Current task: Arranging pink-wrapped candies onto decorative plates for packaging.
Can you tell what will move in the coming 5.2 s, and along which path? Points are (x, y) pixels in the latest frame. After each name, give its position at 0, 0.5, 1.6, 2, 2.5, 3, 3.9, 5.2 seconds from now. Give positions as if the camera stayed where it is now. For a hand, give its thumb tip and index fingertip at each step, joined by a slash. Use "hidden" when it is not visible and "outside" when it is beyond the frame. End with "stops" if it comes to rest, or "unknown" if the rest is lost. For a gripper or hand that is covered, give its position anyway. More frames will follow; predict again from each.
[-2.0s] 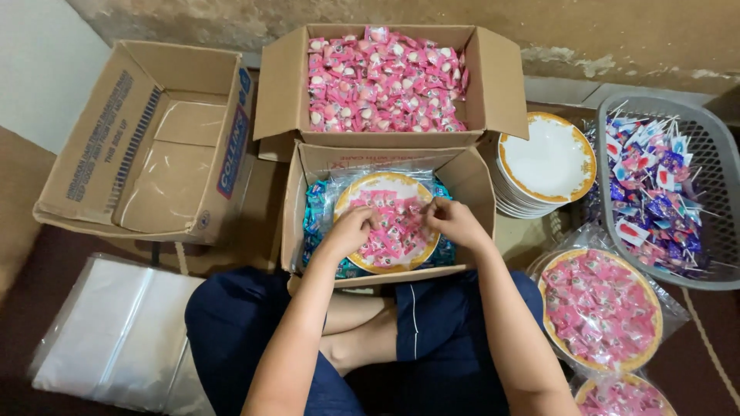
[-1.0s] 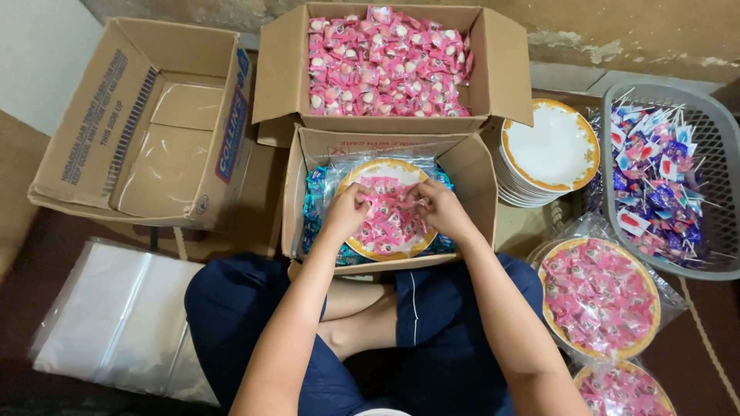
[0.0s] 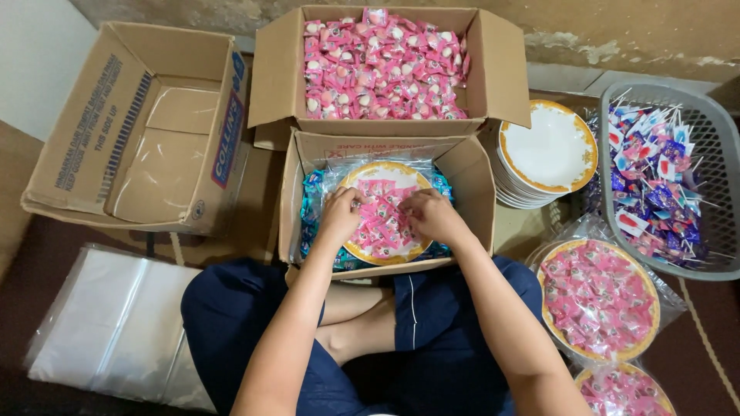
pink-wrapped candy: hidden hidden (361, 103) (370, 135) (370, 191) (370, 192) hidden hidden
pink-wrapped candy: hidden hidden (451, 88) (433, 133) (411, 190) (398, 199) hidden hidden
left hand: (354, 211)/(364, 205) (357, 149)/(359, 133) (372, 118)/(372, 104) (375, 139)/(382, 128) (367, 203)/(372, 194) (365, 201)/(369, 194) (370, 132)/(354, 103) (365, 207)/(367, 196)
right hand: (411, 220)/(404, 209) (444, 139)/(446, 137) (451, 91)/(453, 71) (434, 123)/(427, 118) (409, 204)/(405, 184) (406, 210)/(400, 203) (420, 109)/(422, 98) (398, 201)/(392, 167)

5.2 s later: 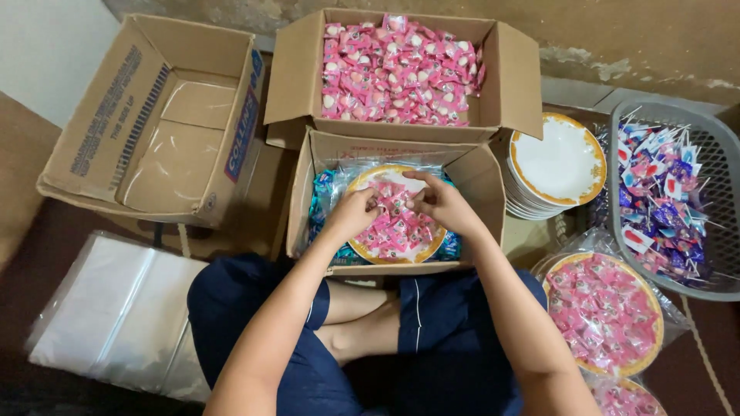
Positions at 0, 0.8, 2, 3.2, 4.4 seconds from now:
pink-wrapped candy: (380, 201) (367, 212) hidden hidden hidden
pink-wrapped candy: (412, 201) (402, 217) hidden hidden hidden
left hand: (376, 212)/(378, 202) (362, 216)/(368, 214) (373, 219)/(376, 192) (367, 219)/(373, 191) (382, 243)/(384, 244)
right hand: (411, 209)/(406, 174) (407, 229)/(401, 215) (402, 233)/(400, 213) (397, 241)/(383, 222) (430, 234)/(419, 223)

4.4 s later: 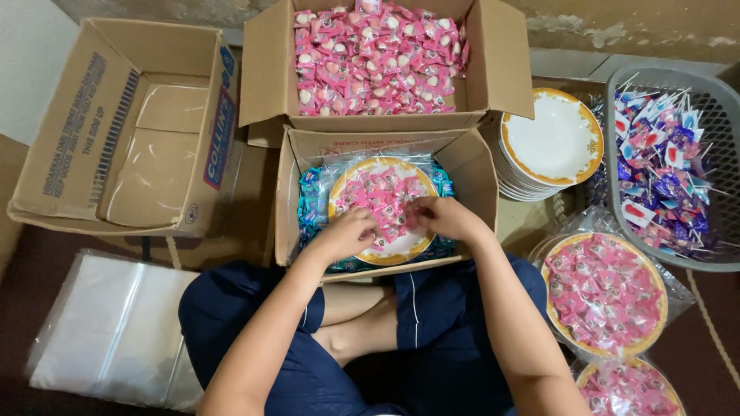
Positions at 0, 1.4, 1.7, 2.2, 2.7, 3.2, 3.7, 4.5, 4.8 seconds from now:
pink-wrapped candy: hidden (328, 113) (349, 154) (377, 213) (367, 195) hidden hidden hidden hidden
pink-wrapped candy: hidden (454, 96) (418, 145) (406, 214) hidden hidden hidden hidden hidden
pink-wrapped candy: hidden hidden hidden hidden hidden hidden (343, 113) (385, 207) (372, 206)
pink-wrapped candy: hidden hidden hidden hidden hidden hidden (444, 94) (420, 181) (412, 199)
left hand: (372, 237)/(375, 238) (334, 119)/(333, 102) (356, 161)/(357, 145) (377, 216)/(377, 212) (371, 194)/(375, 188) (369, 140)/(365, 108) (343, 131)/(353, 111) (384, 218)/(391, 213) (374, 217)/(370, 215)
right hand: (419, 224)/(408, 213) (450, 97)/(448, 83) (424, 147)/(420, 139) (410, 227)/(408, 224) (440, 156)/(443, 145) (432, 103)/(426, 73) (443, 107)/(438, 86) (417, 188)/(418, 183) (413, 213)/(412, 199)

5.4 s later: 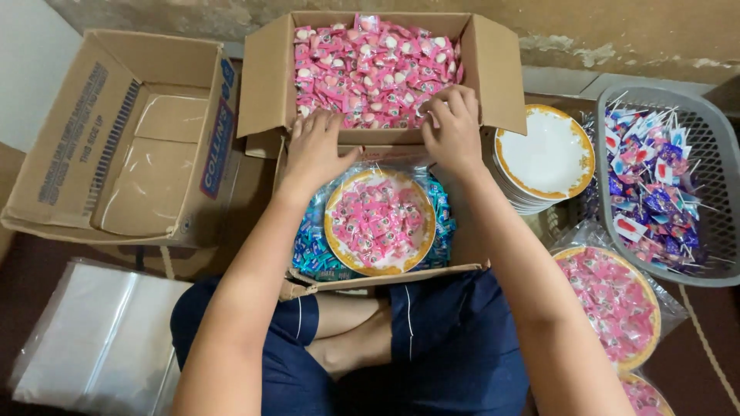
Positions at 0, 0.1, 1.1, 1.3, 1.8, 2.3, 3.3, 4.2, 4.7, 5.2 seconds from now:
pink-wrapped candy: hidden hidden (336, 120) (347, 124) (369, 210) (363, 207) hidden hidden hidden hidden
pink-wrapped candy: hidden hidden (437, 113) (443, 113) (432, 183) (430, 197) hidden hidden hidden hidden
pink-wrapped candy: hidden hidden hidden hidden hidden hidden hidden (390, 238) (390, 241) (393, 253)
pink-wrapped candy: hidden hidden hidden hidden hidden hidden hidden (427, 210) (417, 223) (419, 220)
left hand: (358, 152)/(344, 120) (358, 154)/(341, 123) (345, 132)/(349, 113) (359, 133)/(360, 115) (371, 222)/(377, 205) (363, 206)/(368, 203) (351, 147)/(360, 131) (386, 251)/(392, 247) (390, 254)/(393, 246) (391, 266)/(393, 259)
right hand: (428, 119)/(424, 114) (424, 114)/(419, 109) (439, 115)/(438, 99) (444, 120)/(448, 111) (434, 180)/(434, 168) (433, 203)/(431, 194) (433, 125)/(429, 132) (427, 214)/(425, 207) (417, 235)/(418, 227) (419, 230)/(419, 223)

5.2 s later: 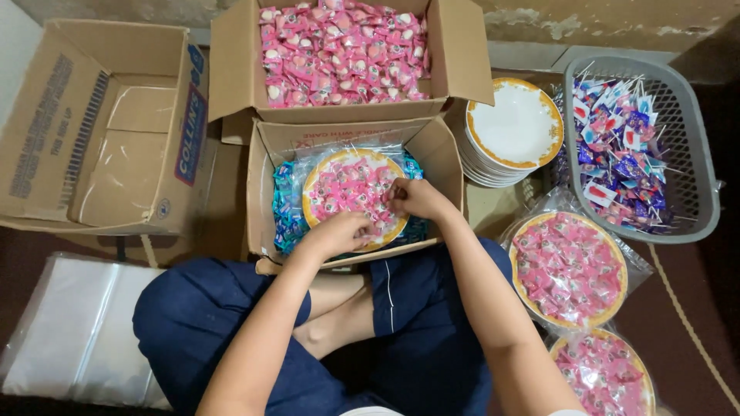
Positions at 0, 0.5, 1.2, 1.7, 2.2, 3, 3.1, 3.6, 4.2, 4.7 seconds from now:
left hand: (367, 242)/(369, 236) (357, 227)/(362, 221) (353, 226)/(355, 223) (354, 226)/(354, 223) (353, 225)/(354, 221) (351, 221)/(355, 218) (351, 222)/(354, 219) (331, 132)/(324, 111) (325, 123)/(326, 114) (318, 108)/(318, 88)
right hand: (394, 206)/(394, 199) (385, 229)/(380, 220) (388, 218)/(386, 208) (385, 227)/(386, 220) (385, 220)/(384, 215) (396, 217)/(396, 205) (397, 214)/(399, 203) (403, 123)/(408, 115) (385, 107)/(378, 101) (416, 80)/(417, 67)

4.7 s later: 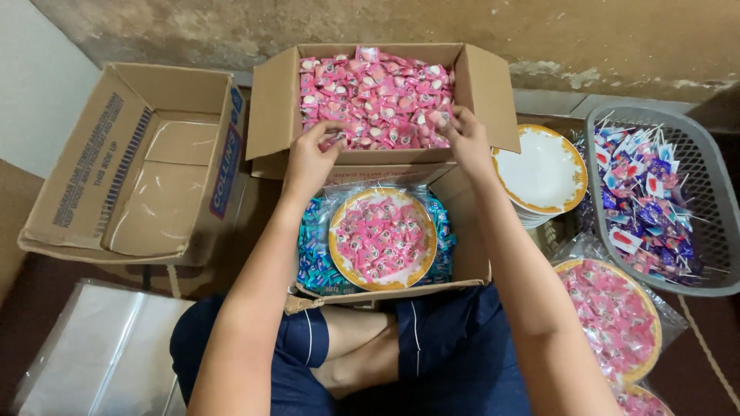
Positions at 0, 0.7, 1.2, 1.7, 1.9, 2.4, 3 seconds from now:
pink-wrapped candy: (336, 136) (363, 231) (354, 226) hidden hidden hidden hidden
pink-wrapped candy: (441, 120) (422, 237) (426, 224) hidden hidden hidden hidden
pink-wrapped candy: hidden hidden hidden hidden hidden (346, 129) (371, 228)
pink-wrapped candy: hidden hidden hidden hidden hidden (418, 122) (417, 213)
left hand: (346, 146)/(348, 128) (368, 246)/(372, 227) (361, 239)/(358, 225) (352, 171)/(350, 135) (348, 168)/(360, 148) (343, 145)/(353, 117) (375, 237)/(373, 228)
right hand: (440, 122)/(441, 110) (425, 248)/(422, 239) (430, 233)/(427, 225) (415, 137)/(410, 129) (402, 140)/(395, 141) (422, 135)/(413, 115) (422, 225)/(414, 211)

